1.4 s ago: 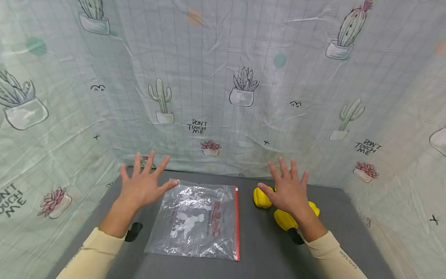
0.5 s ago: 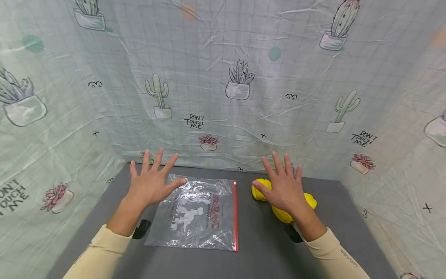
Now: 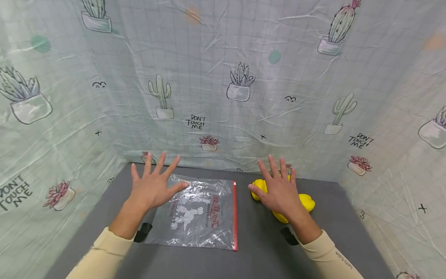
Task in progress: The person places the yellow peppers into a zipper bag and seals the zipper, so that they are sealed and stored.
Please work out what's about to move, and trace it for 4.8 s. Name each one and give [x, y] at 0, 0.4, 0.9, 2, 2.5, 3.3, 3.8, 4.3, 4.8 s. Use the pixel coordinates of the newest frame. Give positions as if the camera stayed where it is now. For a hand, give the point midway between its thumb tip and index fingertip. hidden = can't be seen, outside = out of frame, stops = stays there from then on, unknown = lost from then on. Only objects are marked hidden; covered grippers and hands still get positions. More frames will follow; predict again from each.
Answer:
left hand: [181, 170] [186, 174] [191, 176] unknown

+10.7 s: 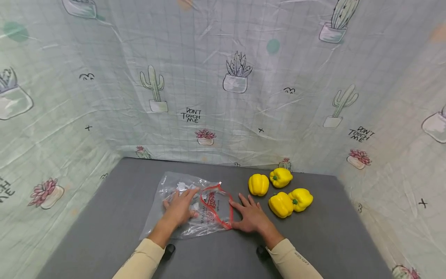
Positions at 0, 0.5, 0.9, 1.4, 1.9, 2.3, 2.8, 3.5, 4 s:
left hand: [196, 203] [199, 209] [199, 207] [203, 205] stops

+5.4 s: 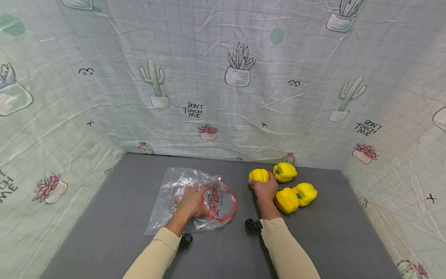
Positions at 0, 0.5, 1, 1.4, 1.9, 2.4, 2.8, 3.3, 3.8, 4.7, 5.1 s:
yellow bell pepper: [259, 177] [257, 178] [256, 177] [253, 178] [250, 180] [247, 182] [244, 184] [241, 186] [238, 188] [231, 191] [228, 194]
right hand: [259, 176] [257, 176] [255, 176] [252, 177] [249, 178] [245, 181] [242, 183] [238, 185] [234, 187] [228, 192] [224, 194]

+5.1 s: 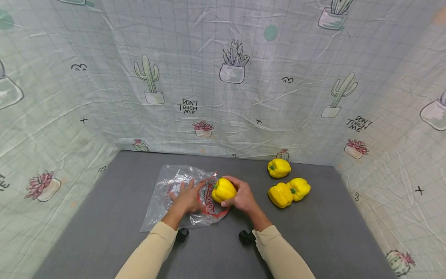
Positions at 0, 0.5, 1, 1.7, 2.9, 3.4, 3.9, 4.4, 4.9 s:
yellow bell pepper: [224, 191] [221, 193] [218, 195] [217, 192] [212, 190] [209, 189] stops

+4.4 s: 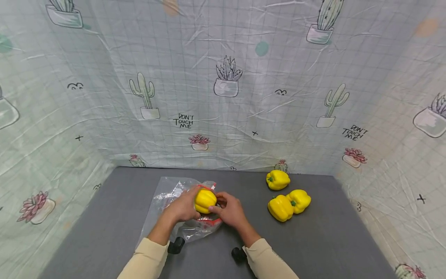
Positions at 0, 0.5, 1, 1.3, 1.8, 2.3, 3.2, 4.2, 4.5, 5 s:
left hand: [199, 203] [201, 204] [201, 202] [200, 203] [201, 201] [203, 199] [198, 196] [201, 194] stops
right hand: [210, 203] [209, 204] [210, 203] [208, 203] [208, 202] [209, 202] [206, 201] [220, 193] [229, 189] [241, 184]

